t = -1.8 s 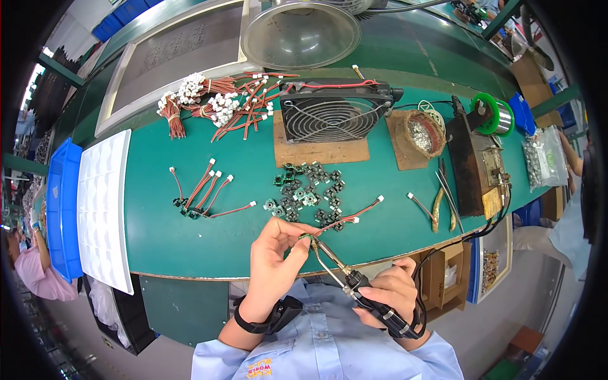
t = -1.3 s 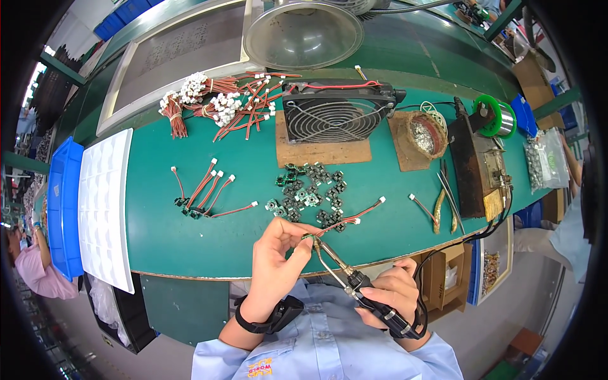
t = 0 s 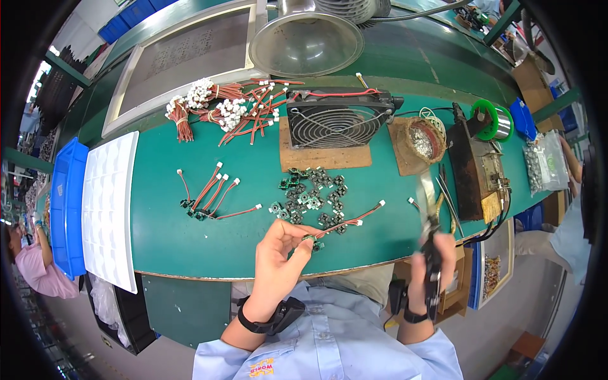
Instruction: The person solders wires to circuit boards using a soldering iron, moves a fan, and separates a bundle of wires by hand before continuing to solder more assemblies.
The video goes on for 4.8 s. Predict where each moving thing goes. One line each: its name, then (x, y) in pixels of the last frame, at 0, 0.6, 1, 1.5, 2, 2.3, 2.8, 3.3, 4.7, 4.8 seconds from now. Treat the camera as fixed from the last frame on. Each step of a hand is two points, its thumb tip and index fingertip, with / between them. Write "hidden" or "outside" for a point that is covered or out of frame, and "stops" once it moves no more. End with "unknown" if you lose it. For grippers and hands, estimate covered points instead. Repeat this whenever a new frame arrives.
black soldering iron with solder feed tube: (431, 245) (413, 221) (411, 218) (424, 222) (421, 221) (420, 218) (429, 200) (444, 227) (365, 296) (366, 295)
small green circuit board with red lead: (314, 240) (311, 241) (319, 249) (363, 178) (342, 51) (326, 56) (266, 128) (297, 246) (310, 246) (310, 247)
left hand: (310, 240)/(305, 237) (304, 241)/(299, 237) (310, 243)/(306, 238) (358, 175)/(356, 169) (324, 39)/(323, 44) (309, 44)/(310, 49) (248, 123)/(249, 124) (283, 237)/(280, 231) (309, 246)/(304, 245) (308, 246)/(303, 245)
right hand: (399, 261)/(419, 239) (396, 227)/(412, 208) (392, 224)/(402, 215) (402, 227)/(415, 223) (399, 229)/(412, 227) (396, 227)/(411, 224) (413, 196)/(421, 188) (419, 247)/(444, 218) (359, 317)/(367, 303) (363, 314)/(375, 299)

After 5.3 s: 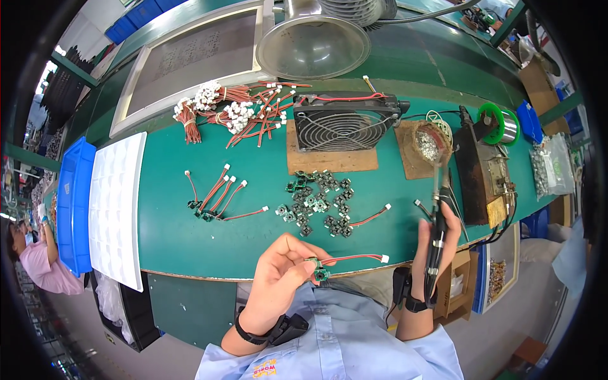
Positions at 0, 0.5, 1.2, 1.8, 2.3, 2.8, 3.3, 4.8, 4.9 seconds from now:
black soldering iron with solder feed tube: (439, 223) (432, 218) (420, 226) (464, 244) (482, 240) (479, 237) (481, 247) (499, 292) (500, 292)
small green circuit board with red lead: (318, 269) (321, 277) (303, 252) stops
black fan on cardboard base: (344, 124) (344, 124) (344, 124) (344, 124) (345, 128) (345, 115) (414, 93) (512, 184) (511, 186)
left hand: (311, 264)/(307, 258) (315, 274)/(309, 267) (297, 258)/(295, 244) (327, 112)/(392, 111) (313, 102)/(389, 120) (274, 106)/(391, 111) (352, 114)/(444, 34) (529, 189)/(520, 144) (530, 192)/(520, 152)
right hand: (420, 222)/(436, 202) (417, 224)/(430, 209) (398, 231)/(412, 226) (437, 251)/(458, 250) (462, 247)/(476, 244) (462, 241)/(475, 237) (463, 254)/(477, 251) (485, 293)/(493, 294) (487, 292)/(494, 293)

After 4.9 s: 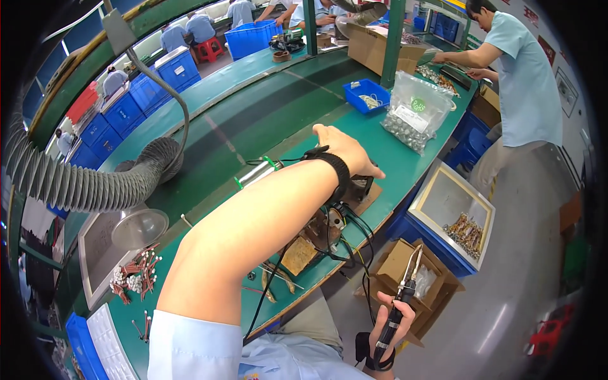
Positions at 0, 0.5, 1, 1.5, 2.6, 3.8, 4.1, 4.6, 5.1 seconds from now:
black soldering iron with solder feed tube: (404, 296) (401, 301) (321, 310) (253, 283) (223, 305) (223, 299) (228, 295) (212, 324) (221, 337)
black fan on cardboard base: (355, 190) (352, 162) stops
red wire lead with white connector: (216, 312) (216, 312) (216, 312) (216, 312) (214, 315) (218, 311) (215, 313) (208, 350) (216, 355)
small circuit board with black sockets: (210, 322) (210, 322) (210, 322) (210, 322) (213, 314) (218, 310) (215, 317) stops
left hand: (378, 177)/(345, 150) (348, 202)/(322, 169) (258, 286)/(259, 278) (175, 348)/(173, 336) (203, 349)/(190, 338) (194, 352)/(187, 347) (196, 345)/(186, 336) (210, 355)/(202, 350) (221, 361)/(214, 357)
right hand: (382, 308)/(394, 302) (380, 316)/(393, 308) (308, 326)/(313, 325) (246, 297)/(246, 286) (225, 321)/(216, 315) (232, 317)/(218, 310) (227, 315)/(219, 309) (218, 352)/(211, 341) (232, 359)/(214, 351)

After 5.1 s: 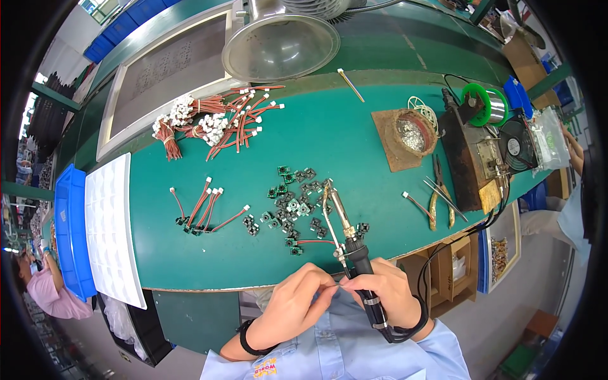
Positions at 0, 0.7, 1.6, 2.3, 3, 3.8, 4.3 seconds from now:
black soldering iron with solder feed tube: (358, 256) (365, 240) (366, 236) (361, 253) (351, 249) (375, 226) (367, 239)
small green circuit board with red lead: (295, 246) (295, 246) (295, 246) (295, 246) (295, 246) (323, 271) (324, 277)
left hand: (329, 291)/(327, 284) (331, 294)/(329, 285) (327, 285)/(326, 280) (329, 298)/(332, 291) (328, 290)/(323, 280) (318, 276)/(312, 259) (312, 272)/(319, 261)
right hand: (352, 291)/(350, 278) (345, 283)/(362, 265) (341, 285)/(359, 265) (351, 296)/(354, 278) (349, 290)/(349, 272) (346, 273)/(370, 255) (338, 290)/(362, 269)

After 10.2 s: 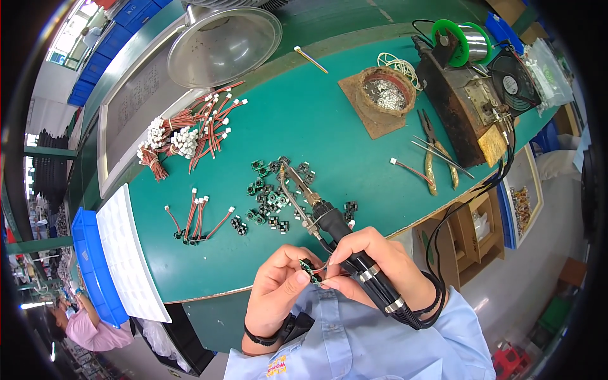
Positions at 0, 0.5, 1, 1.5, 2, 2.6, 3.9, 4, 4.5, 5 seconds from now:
black soldering iron with solder feed tube: (334, 224) (346, 214) (405, 197) (358, 237) (353, 236) (352, 236) (363, 241) (359, 239) (356, 239) (422, 187)
small green circuit board with red lead: (311, 272) (310, 264) (270, 188) (278, 182) stops
red wire lead with white connector: (325, 279) (332, 268) (306, 170) stops
left hand: (302, 274)/(310, 264) (305, 268)/(307, 256) (262, 190)/(266, 187) (272, 184)/(273, 184) stops
right hand: (325, 286)/(338, 256) (329, 274)/(344, 244) (385, 248)/(407, 189) (354, 260)/(355, 239) (352, 260)/(350, 237) (350, 261)/(348, 238) (361, 270)/(366, 241) (357, 270)/(360, 245) (356, 265)/(355, 242) (396, 209)/(419, 176)

